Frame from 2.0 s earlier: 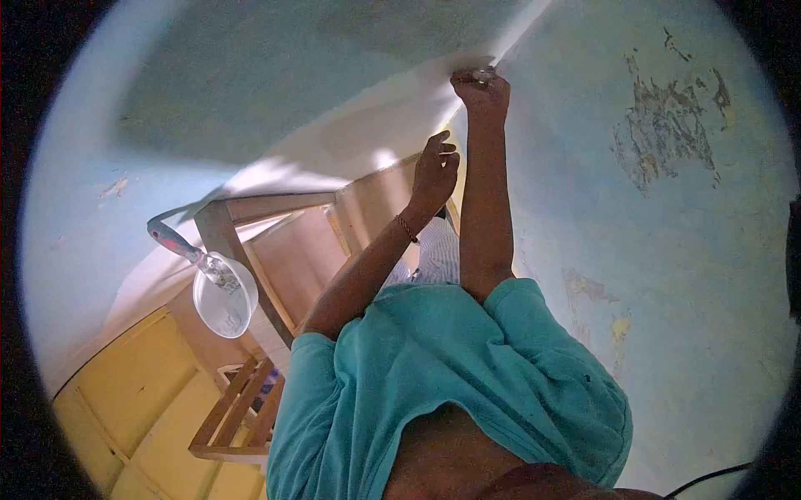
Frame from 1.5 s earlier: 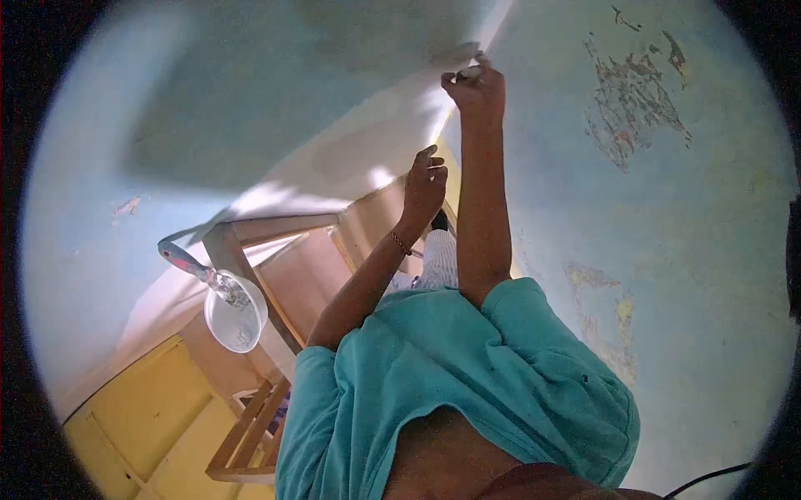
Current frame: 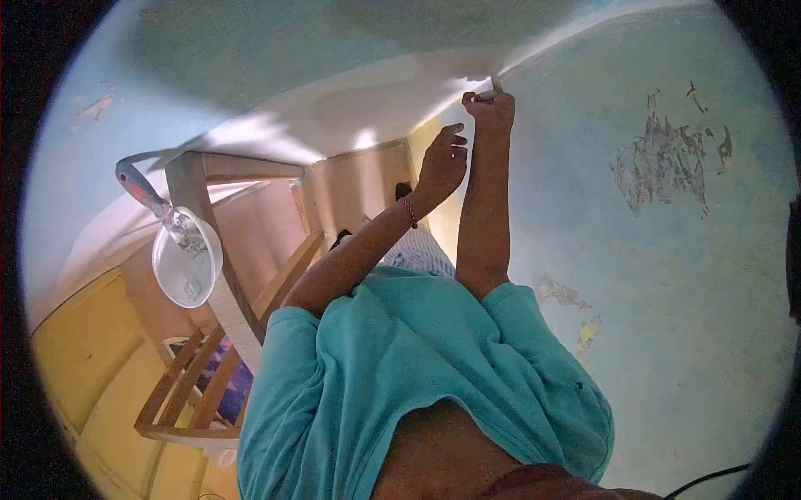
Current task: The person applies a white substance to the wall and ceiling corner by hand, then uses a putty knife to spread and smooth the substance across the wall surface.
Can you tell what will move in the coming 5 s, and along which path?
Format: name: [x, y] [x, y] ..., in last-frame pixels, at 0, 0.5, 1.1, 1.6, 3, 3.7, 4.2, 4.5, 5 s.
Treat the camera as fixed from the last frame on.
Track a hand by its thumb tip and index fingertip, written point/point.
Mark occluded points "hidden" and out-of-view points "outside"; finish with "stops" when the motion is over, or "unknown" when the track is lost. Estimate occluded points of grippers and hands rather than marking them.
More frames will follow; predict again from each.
left hand: [456, 153]/[463, 129] [454, 154]/[459, 131] [447, 155]/[449, 135] [459, 160]/[462, 137] [455, 145]/[458, 120] [451, 149]/[455, 127] [436, 147]/[438, 126] stops
right hand: [480, 86]/[484, 80] [482, 90]/[478, 86] [494, 61]/[491, 51] [523, 90]/[521, 77] [532, 57]/[531, 58] [492, 87]/[528, 64] [473, 105]/[499, 78] [464, 109]/[492, 80] [466, 111]/[485, 86]

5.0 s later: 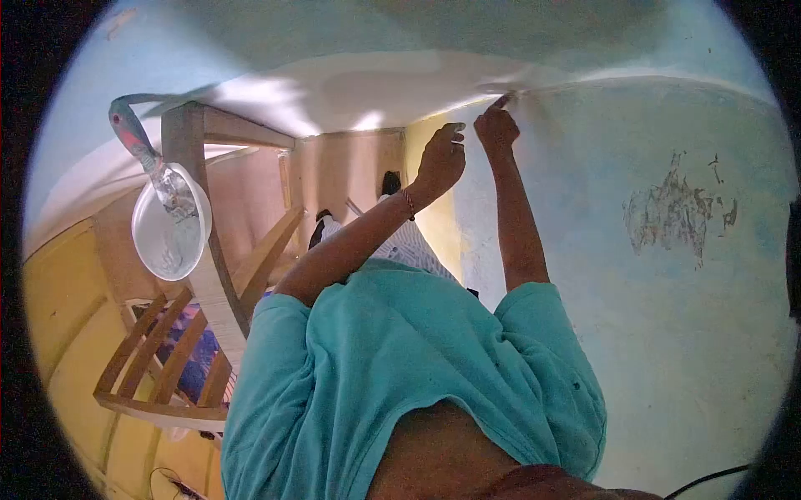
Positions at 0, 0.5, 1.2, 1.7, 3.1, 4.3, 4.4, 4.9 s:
left hand: [453, 149]/[462, 129] [473, 156]/[485, 133] [460, 154]/[470, 133] [465, 159]/[477, 136] [483, 165]/[492, 147] [449, 153]/[453, 134] [452, 154]/[457, 134] [465, 154]/[471, 137]
right hand: [486, 117]/[512, 97] [541, 115]/[569, 99] [494, 130]/[516, 103] [514, 101]/[513, 95] [547, 121]/[570, 107] [494, 110]/[523, 98] [495, 103]/[526, 93] [516, 111]/[542, 89]

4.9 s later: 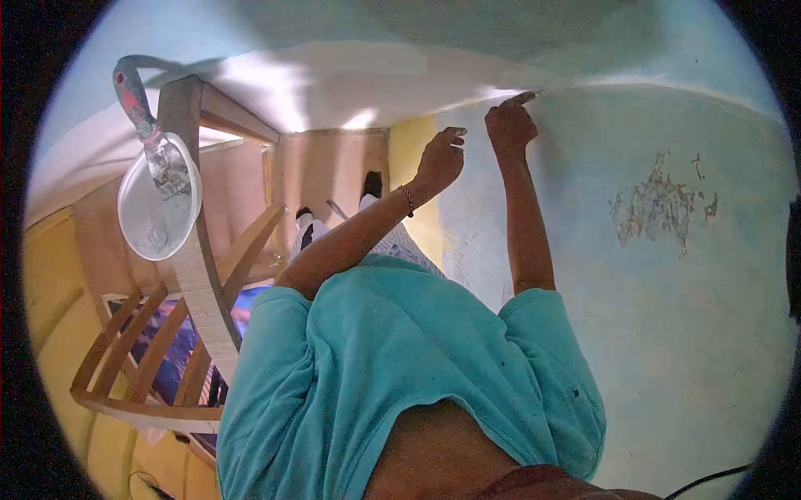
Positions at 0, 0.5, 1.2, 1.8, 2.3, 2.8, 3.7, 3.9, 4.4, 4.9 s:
left hand: [456, 151]/[463, 134] [447, 153]/[454, 135] [485, 128]/[493, 111] [464, 137]/[473, 118] [468, 144]/[477, 126] [468, 141]/[475, 122] [470, 138]/[477, 124] [472, 145]/[477, 131] [464, 162]/[474, 145] [454, 168]/[465, 151]
right hand: [506, 113]/[533, 93] [482, 114]/[510, 97] [488, 115]/[522, 96] [487, 114]/[515, 97] [504, 107]/[535, 90] [506, 119]/[540, 101] [507, 108]/[504, 106] [515, 98]/[515, 98] [547, 85]/[554, 85] [569, 97]/[575, 85]

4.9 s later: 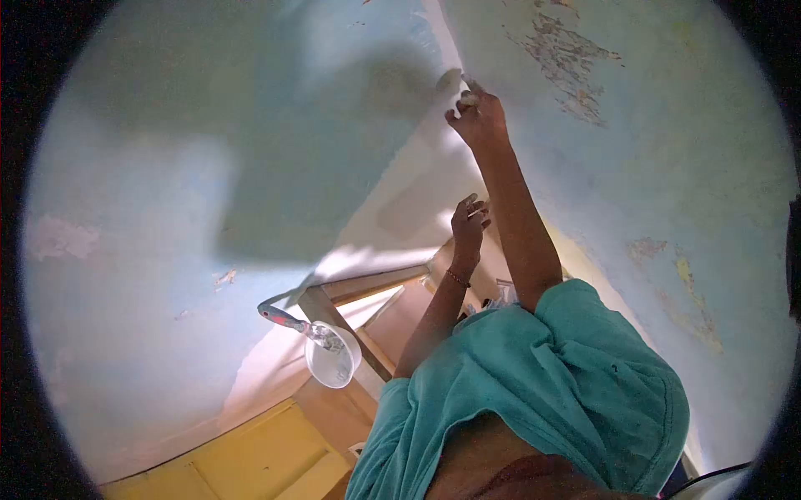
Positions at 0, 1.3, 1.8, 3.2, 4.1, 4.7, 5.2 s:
left hand: [480, 213]/[477, 195] [459, 187]/[457, 175] [462, 197]/[456, 182] [475, 203]/[460, 188] [472, 203]/[456, 188] [475, 173]/[465, 158] [484, 186]/[474, 171]
right hand: [460, 92]/[455, 78] [468, 121]/[471, 115] [462, 94]/[461, 85] [480, 142]/[478, 116] [486, 134]/[479, 104] [476, 137]/[470, 99] [485, 143]/[476, 112]

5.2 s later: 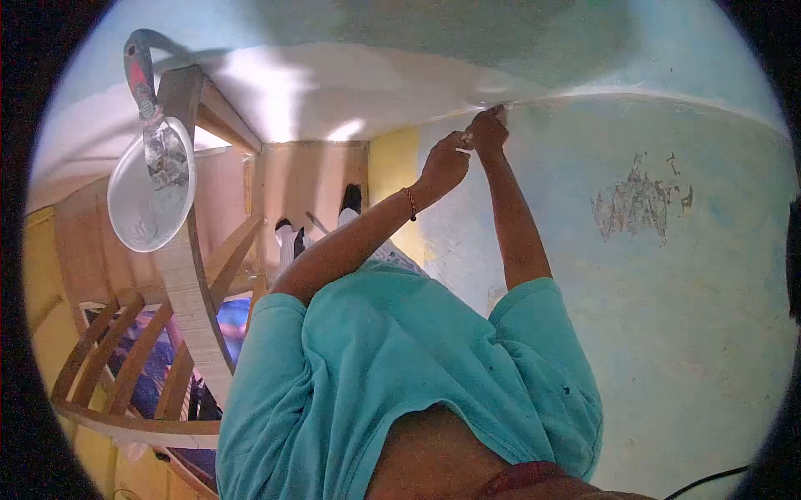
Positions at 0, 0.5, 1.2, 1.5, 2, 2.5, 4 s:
left hand: [462, 157]/[471, 140] [465, 160]/[475, 139] [456, 158]/[466, 140] [455, 160]/[465, 141] [455, 165]/[465, 149] [457, 165]/[465, 148] [444, 164]/[454, 145]
right hand: [474, 126]/[500, 106] [496, 119]/[526, 102] [485, 118]/[517, 107] [465, 126]/[491, 107] [492, 118]/[524, 103] [493, 125]/[528, 113] [457, 138]/[492, 119]

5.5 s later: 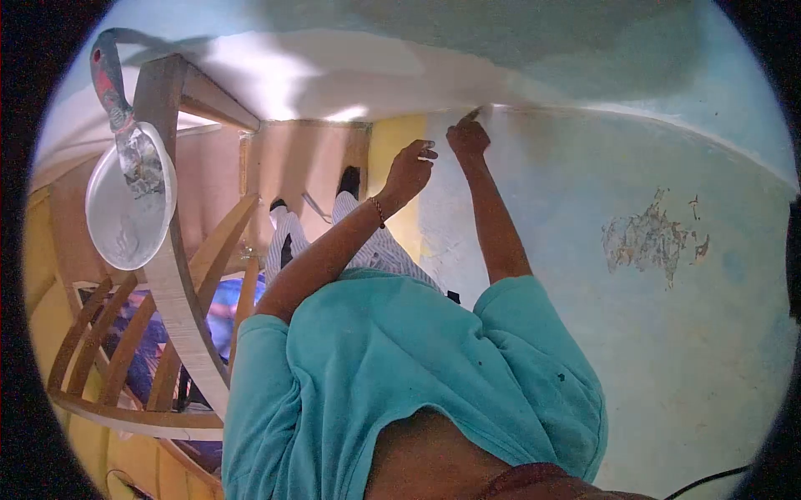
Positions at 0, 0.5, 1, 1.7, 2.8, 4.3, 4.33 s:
putty knife with grey and red handle: [121, 121] [121, 121] [121, 121] [102, 117] [130, 118] [238, 25] [241, 21]
white plastic tub: [131, 199] [131, 199] [131, 199] [131, 199] [120, 209] [86, 271] [86, 271]
left hand: [427, 165]/[434, 145] [420, 153]/[429, 133] [325, 164]/[336, 107] unknown
right hand: [455, 129]/[482, 112] [430, 139]/[454, 138] [359, 111]/[366, 120] [97, 131]/[85, 118] [139, 165]/[137, 121] [198, 126]/[221, 45] [202, 118]/[225, 35]

